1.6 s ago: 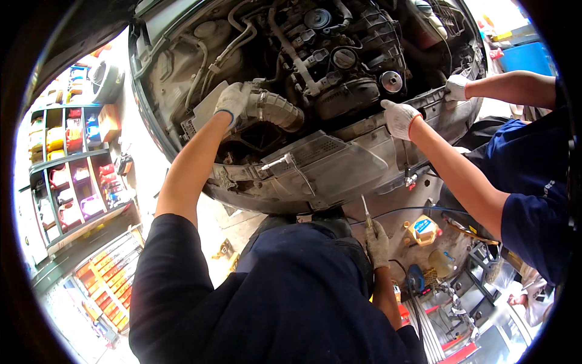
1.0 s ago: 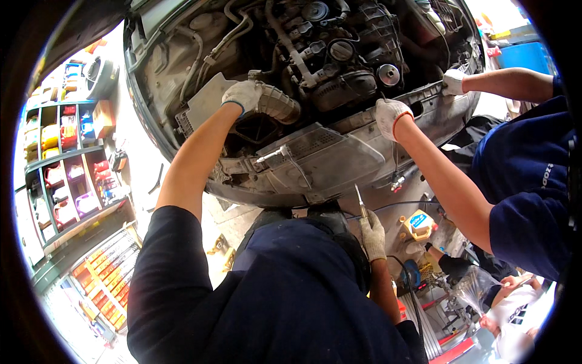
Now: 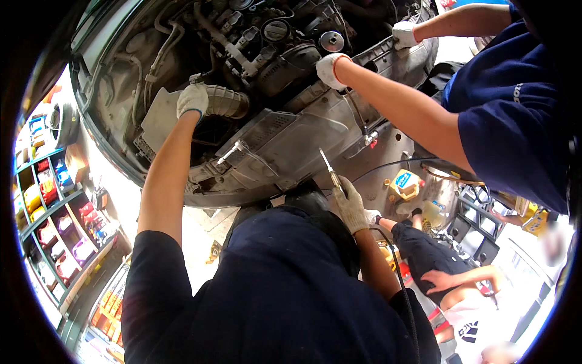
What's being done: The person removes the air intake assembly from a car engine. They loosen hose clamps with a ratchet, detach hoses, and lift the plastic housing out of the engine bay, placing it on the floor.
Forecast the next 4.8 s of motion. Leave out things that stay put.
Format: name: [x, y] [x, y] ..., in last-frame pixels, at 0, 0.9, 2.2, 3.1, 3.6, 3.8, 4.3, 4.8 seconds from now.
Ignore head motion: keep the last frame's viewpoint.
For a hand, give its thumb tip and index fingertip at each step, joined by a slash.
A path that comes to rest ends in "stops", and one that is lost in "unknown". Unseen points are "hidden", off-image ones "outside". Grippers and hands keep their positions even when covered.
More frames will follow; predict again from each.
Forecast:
screwdriver with metal shaft: [332, 173] [281, 164] [130, 128] [240, 135] [292, 186] [331, 219] [442, 312] hidden
left hand: [201, 86]/[197, 93] [181, 136]/[176, 143] [201, 249]/[205, 251] [190, 235]/[191, 239] [182, 202]/[181, 204] [164, 193]/[163, 195] [186, 192]/[183, 186] [187, 202]/[186, 188]
right hand: [336, 189]/[338, 177] [302, 182]/[302, 165] [160, 110]/[160, 97] [237, 153]/[242, 132] [285, 171]/[295, 158] [323, 210]/[328, 199] [458, 296]/[452, 285] unknown

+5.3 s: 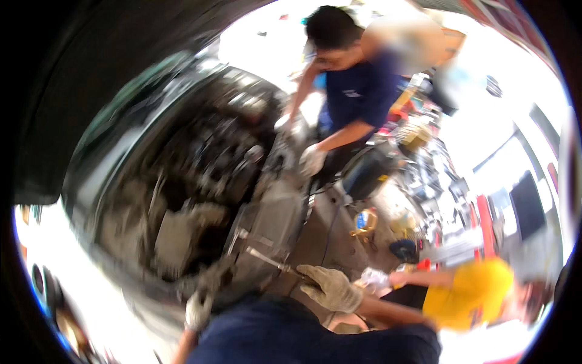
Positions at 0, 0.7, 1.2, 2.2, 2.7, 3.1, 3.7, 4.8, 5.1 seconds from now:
screwdriver with metal shaft: [277, 264] [223, 278] [168, 305] [113, 257] stops
gray plastic air filter housing: [175, 238] [175, 238] [175, 238] [175, 238] [175, 238] [175, 238] [165, 244] [165, 246] [167, 249]
left hand: [211, 296]/[208, 292] [221, 270]/[226, 273] [162, 292]/[162, 295] [116, 256]/[111, 259] [125, 260]/[115, 260] [146, 251]/[131, 242] [179, 220]/[185, 208] [186, 224]/[185, 216] [195, 228]/[188, 216]
right hand: [302, 288]/[299, 266] [267, 285]/[266, 272] [265, 265]/[260, 255] [251, 275]/[250, 268] [243, 242]/[240, 234] [217, 220]/[212, 203] [206, 224]/[198, 206] [207, 227]/[200, 209] [197, 220]/[198, 208]

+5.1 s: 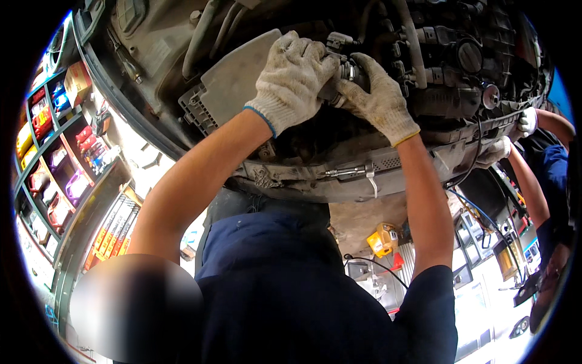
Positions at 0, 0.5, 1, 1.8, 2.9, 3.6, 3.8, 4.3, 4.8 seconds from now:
gray plastic air filter housing: [236, 82] [235, 84] [231, 84] [274, 80] [251, 81] [251, 98] [247, 95] [253, 92] [256, 88]
ribbed air intake hose: [352, 77] [352, 77] [348, 77] [358, 85] [360, 75] [356, 86] [352, 90] [355, 93] [357, 94]
left hand: [321, 94]/[329, 63] [320, 95]/[330, 64] [317, 98]/[330, 67] [274, 96]/[261, 47] [212, 93]/[174, 76] [301, 68]/[304, 21] [296, 77]/[291, 38] [304, 86]/[298, 52] [331, 84]/[326, 46]
right hand: [338, 87]/[358, 59] [335, 89]/[351, 59] [337, 72]/[346, 66] [345, 104]/[366, 59] [347, 101]/[367, 57] [345, 106]/[367, 61] [344, 113]/[363, 70] [345, 113]/[361, 68] [347, 118]/[354, 68]

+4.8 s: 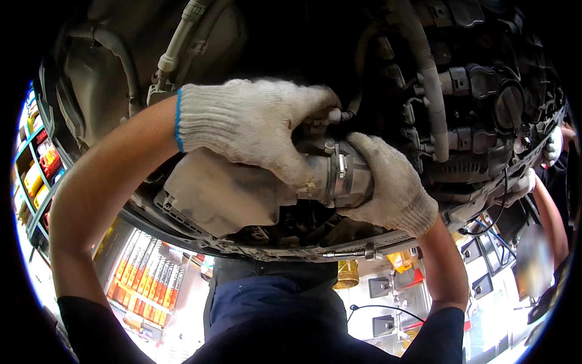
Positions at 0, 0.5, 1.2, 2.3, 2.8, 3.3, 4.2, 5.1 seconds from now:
screwdriver with metal shaft: [92, 165] [92, 165] [92, 165] [92, 165] [92, 165] [90, 148] [344, 260] [359, 251]
gray plastic air filter housing: [226, 191] [231, 193] [234, 198] [247, 180] [206, 214] [206, 214] [206, 214] [207, 185]
ribbed air intake hose: [355, 176] [356, 184] [358, 189] [353, 183] [372, 191] [361, 182] stops
left hand: [311, 193]/[311, 107] [343, 142]/[326, 128] [341, 145]/[314, 136] [256, 176]/[241, 150] [227, 253]/[209, 238] [97, 145]/[97, 143] [306, 219]/[289, 178] [329, 181]/[345, 129]
right hand: [343, 204]/[351, 137] [340, 207]/[350, 144] [341, 215]/[349, 155] [327, 216]/[329, 154] [381, 226]/[408, 180] [310, 306]/[325, 287] [331, 266]/[342, 242] [355, 262]/[375, 234]

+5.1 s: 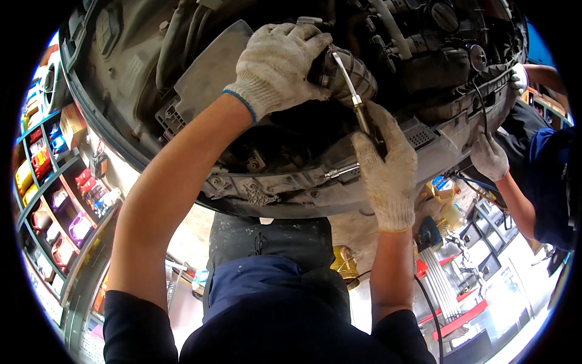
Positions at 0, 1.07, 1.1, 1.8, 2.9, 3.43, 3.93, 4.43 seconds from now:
screwdriver with metal shaft: [358, 105] [333, 114] [340, 115] [368, 28] hidden hidden [301, 1] [194, 67]
gray plastic air filter housing: [216, 77] [224, 111] [228, 115] [245, 99] [243, 104] [235, 115] [250, 108] [222, 116]
left hand: [320, 87]/[327, 34] [302, 79]/[297, 21] [302, 78]/[299, 18] [320, 36]/[324, 31] [309, 50]/[331, 39] [325, 37]/[336, 35] [319, 45]/[332, 36] [330, 40]/[340, 38]
right hand: [359, 136]/[369, 104] [333, 158]/[353, 127] [332, 156]/[353, 125] outside outside [209, 24]/[222, 21] outside [204, 72]/[210, 65]

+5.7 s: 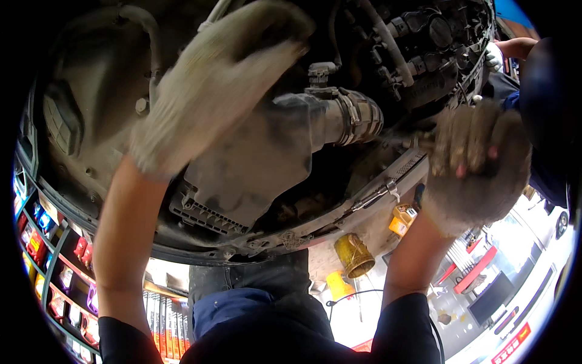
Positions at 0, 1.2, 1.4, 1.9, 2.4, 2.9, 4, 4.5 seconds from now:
screwdriver with metal shaft: [416, 141] [394, 272] [395, 266] [382, 258] [383, 261] [386, 257] [372, 248] [386, 250]
left hand: [296, 52]/[308, 25] [370, 331]/[366, 334] [370, 329]/[369, 330] [357, 274]/[341, 257] [333, 184]/[321, 154] [339, 186]/[326, 171] [325, 166]/[318, 144] [345, 255]/[339, 237]
right hand: [513, 161]/[482, 161] [390, 251]/[390, 255] [391, 248]/[389, 250] [382, 237]/[376, 242] [382, 238]/[378, 241] [380, 237]/[381, 239] [359, 227]/[361, 231] [385, 224]/[384, 228]

